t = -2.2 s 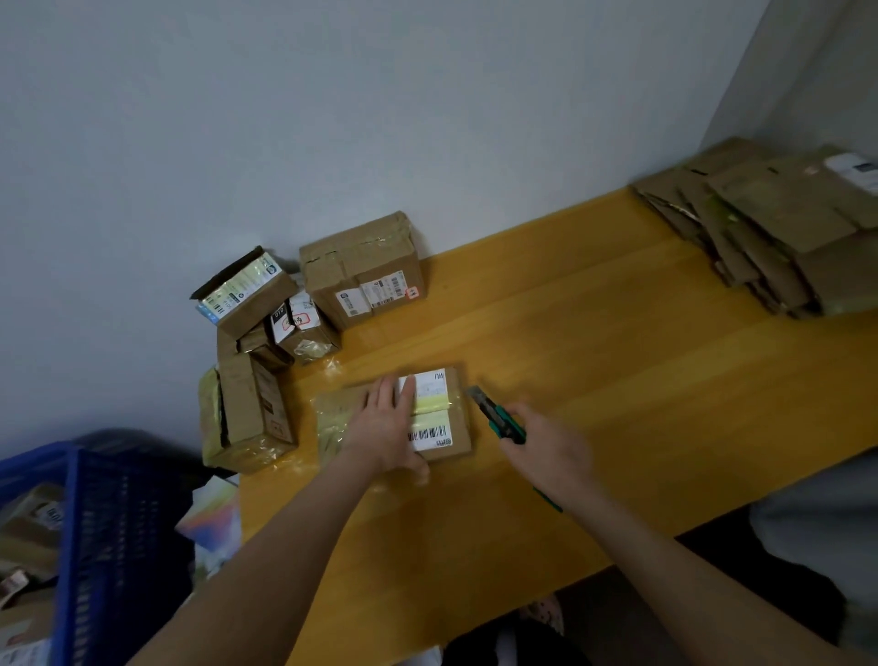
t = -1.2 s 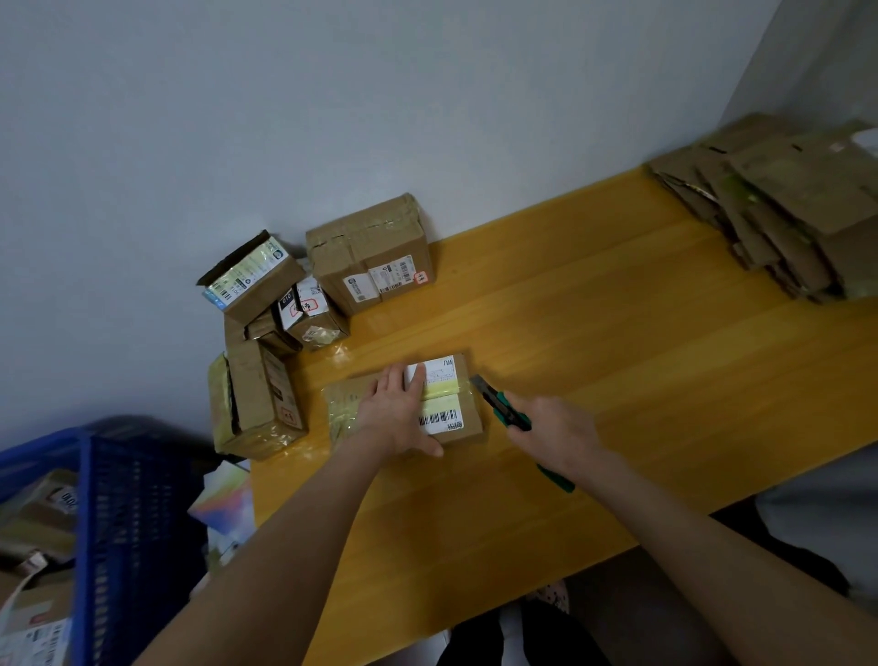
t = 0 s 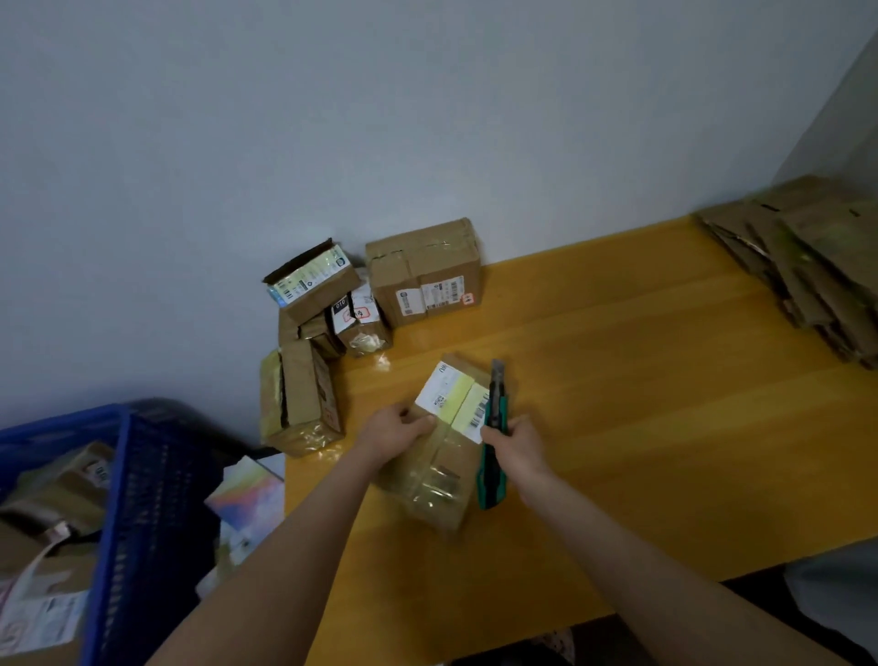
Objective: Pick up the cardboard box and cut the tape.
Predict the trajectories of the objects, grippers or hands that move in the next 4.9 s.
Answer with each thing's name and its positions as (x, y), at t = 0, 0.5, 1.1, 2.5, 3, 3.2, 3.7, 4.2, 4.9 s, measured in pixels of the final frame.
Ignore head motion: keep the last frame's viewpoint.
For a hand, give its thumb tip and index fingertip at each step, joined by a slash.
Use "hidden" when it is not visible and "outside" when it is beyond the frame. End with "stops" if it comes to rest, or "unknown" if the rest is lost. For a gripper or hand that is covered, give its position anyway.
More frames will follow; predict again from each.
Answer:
cardboard box with white and yellow label: (442, 442) (465, 417) (463, 420) (463, 399) (468, 400) (455, 394) (435, 355) (472, 419) (447, 411)
green and black utility knife: (494, 439) (519, 395) (530, 423) (513, 413) (518, 450) (519, 453) (561, 422) (554, 414) (539, 405)
left hand: (434, 415)/(411, 409) (437, 394)/(414, 398) (429, 399)/(408, 384) (444, 389)/(421, 370) (447, 388)/(421, 367) (435, 379)/(411, 367) (406, 359)/(406, 373) (443, 380)/(428, 346) (495, 469)/(499, 358)
right hand: (483, 426)/(495, 429) (509, 386)/(521, 388) (512, 400)/(528, 397) (497, 405)/(494, 358) (503, 435)/(495, 400) (505, 441)/(497, 406) (549, 410)/(558, 395) (548, 405)/(557, 412) (532, 394)/(535, 391)

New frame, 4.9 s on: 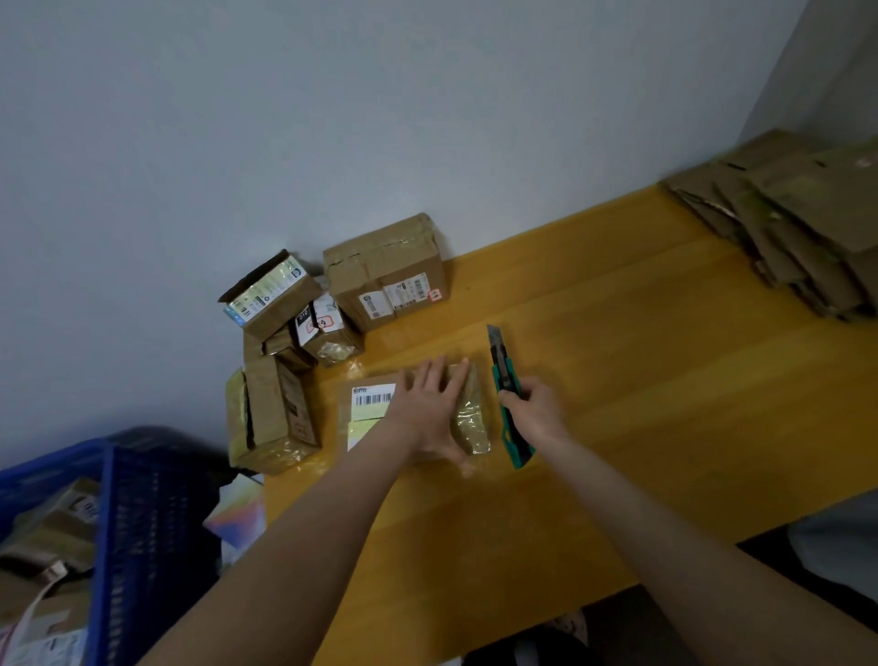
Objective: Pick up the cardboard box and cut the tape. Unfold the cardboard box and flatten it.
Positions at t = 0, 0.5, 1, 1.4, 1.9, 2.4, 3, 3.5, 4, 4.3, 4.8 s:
cardboard box with white and yellow label: (414, 415) (411, 426) (408, 430) (405, 430) (398, 427) (434, 447) (437, 450) (417, 432) (403, 349) (402, 337) (415, 319)
green and black utility knife: (509, 398) (533, 448) (524, 449) (534, 467) (526, 431) (525, 420) stops
left hand: (468, 468)/(463, 355) (466, 470)/(449, 365) (464, 466)/(442, 369) (464, 463)/(442, 370) (456, 422)/(411, 359) (437, 444)/(384, 396) (420, 425)/(396, 409) (376, 388)/(378, 398) (346, 305)/(342, 315) (319, 274)/(324, 294) (328, 239)/(338, 263)
right hand: (500, 388)/(504, 384) (524, 439)/(524, 412) (510, 444)/(505, 412) (519, 464)/(511, 424) (511, 421)/(522, 406) (453, 425)/(476, 425) (457, 446)/(464, 452) (441, 416)/(449, 422) (423, 336)/(454, 290) (429, 315)/(454, 270) (468, 295)/(465, 304)

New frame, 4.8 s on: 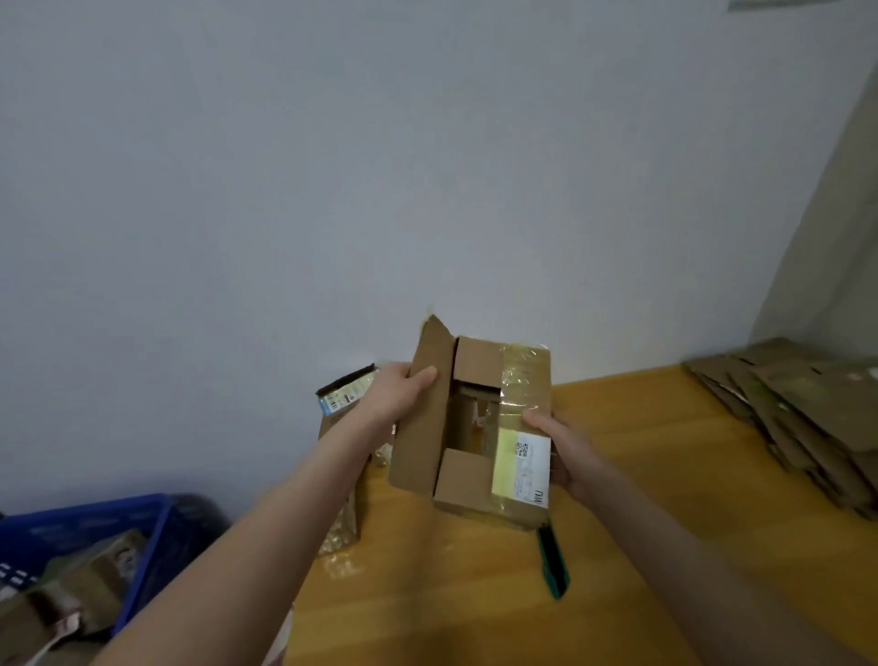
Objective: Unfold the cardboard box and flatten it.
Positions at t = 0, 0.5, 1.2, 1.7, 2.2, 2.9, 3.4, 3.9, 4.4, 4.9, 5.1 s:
cardboard box with white and yellow label: (479, 428) (504, 463) (489, 469) (469, 468) (465, 454) (477, 462) (489, 464) (488, 458) (500, 445) (488, 437) (481, 436)
left hand: (435, 364)/(437, 379) (462, 415)/(469, 425) (466, 417)/(462, 440) (433, 411)/(427, 383) (416, 469)/(370, 441) (389, 433)/(408, 453) (417, 442)/(412, 414) (421, 452)/(430, 438) (434, 467)/(452, 458) (427, 430)/(400, 419) (446, 453)/(408, 426)
right hand: (518, 419)/(513, 426) (511, 448)/(562, 411) (516, 449)/(544, 364) (528, 425)/(535, 453) (528, 441)/(541, 471) (551, 480)/(534, 463) (542, 476)/(534, 464) (571, 432)/(543, 440) (518, 457)/(535, 457) (553, 441)/(543, 436) (542, 439)/(531, 434)

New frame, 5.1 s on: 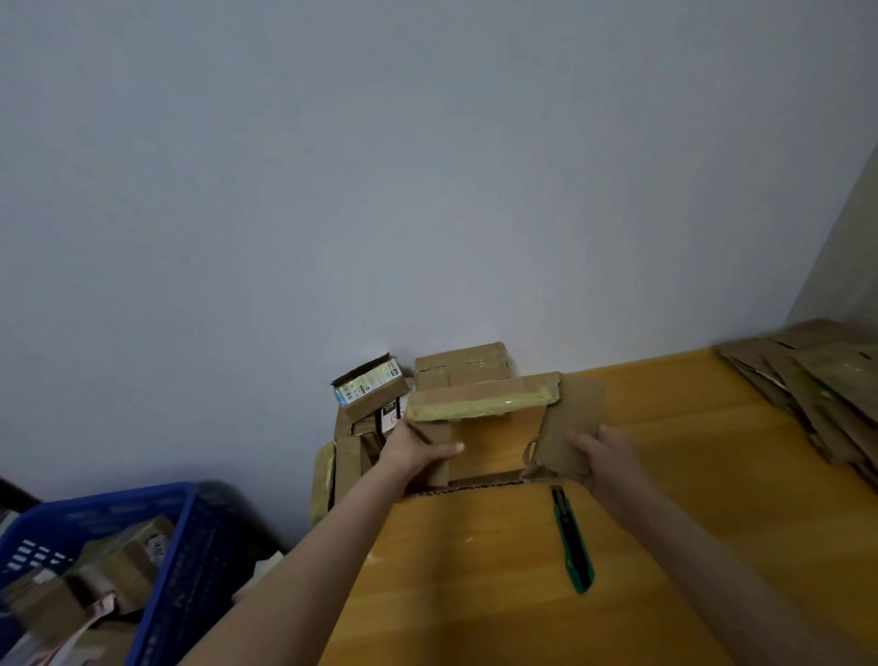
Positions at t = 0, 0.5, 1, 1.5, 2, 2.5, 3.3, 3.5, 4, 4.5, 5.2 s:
cardboard box with white and yellow label: (501, 430) (509, 429) (494, 461) (445, 513) (504, 552) (513, 571) (512, 575) (513, 571) (512, 570) (505, 553) (518, 511)
left hand: (465, 448)/(425, 419) (410, 428)/(426, 427) (410, 470)/(412, 470) (378, 467)/(372, 443) (437, 516)/(405, 483) (501, 530)/(487, 491) (505, 547)/(485, 509) (505, 553)/(484, 511) (499, 548)/(484, 512) (440, 551)/(405, 533) (433, 498)/(418, 483)
right hand: (566, 433)/(555, 428) (593, 434)/(587, 421) (592, 470)/(580, 427) (554, 510)/(557, 470) (528, 557)/(538, 504) (508, 530)/(512, 487) (510, 531)/(515, 491) (514, 542)/(518, 502) (516, 546)/(521, 507) (567, 552)/(596, 512) (590, 516)/(640, 488)

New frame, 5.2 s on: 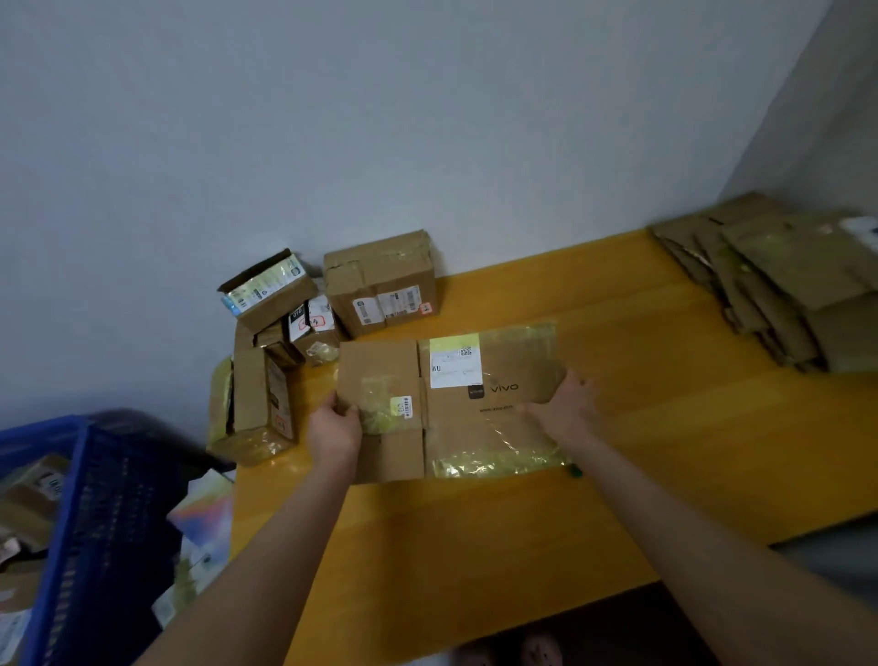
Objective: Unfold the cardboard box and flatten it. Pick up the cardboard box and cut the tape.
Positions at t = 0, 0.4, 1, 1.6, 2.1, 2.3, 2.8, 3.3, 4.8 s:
cardboard box with white and yellow label: (450, 405) (595, 335) (735, 284) (796, 275) (831, 270) (793, 267) stops
small oblong taped cardboard box: (250, 406) (250, 406) (250, 406) (250, 406) (250, 406) (250, 406) (250, 406) (250, 406) (413, 386)
left hand: (349, 405)/(333, 390) (514, 342)/(490, 308) (688, 285)/(664, 269) (774, 259)/(736, 253) (719, 280)/(691, 243) (675, 299)/(648, 260) (459, 433)/(424, 391) (338, 410)/(284, 377) (425, 387)/(394, 343)
right hand: (514, 405)/(565, 373) (686, 342)/(755, 305) (870, 275)/outside (877, 246)/outside (765, 254)/(761, 219) (719, 264)/(707, 233) (511, 391)/(497, 348) (389, 392)/(380, 353) (427, 394)/(430, 391)

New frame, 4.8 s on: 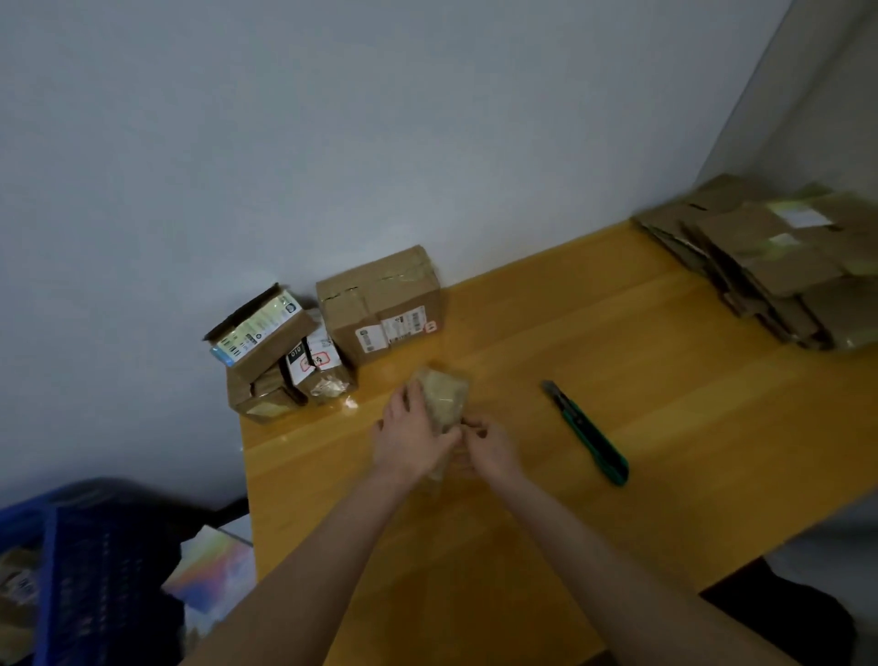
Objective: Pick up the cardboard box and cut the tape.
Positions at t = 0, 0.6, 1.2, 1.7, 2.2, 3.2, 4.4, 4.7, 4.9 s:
green and black utility knife: (587, 434) (560, 428) (482, 472) (465, 489) (464, 485) (491, 489) (453, 446) (446, 454) (443, 451)
small oblong taped cardboard box: (434, 415) (439, 429) (367, 456) (367, 460) (366, 461) (371, 479) (387, 426) (389, 422) (393, 421)
left hand: (457, 419)/(413, 375) (467, 461)/(431, 383) (384, 494)/(366, 415) (383, 493)/(363, 419) (384, 495)/(363, 421) (373, 478)/(340, 436) (363, 436)/(331, 414) (374, 427)/(338, 412) (378, 422)/(341, 413)
right hand: (459, 426)/(459, 422) (567, 444)/(565, 419) (459, 459)/(462, 458) (451, 488)/(446, 449) (448, 482)/(438, 446) (474, 477)/(477, 477) (433, 432)/(435, 405) (434, 454)/(423, 400) (433, 454)/(422, 397)

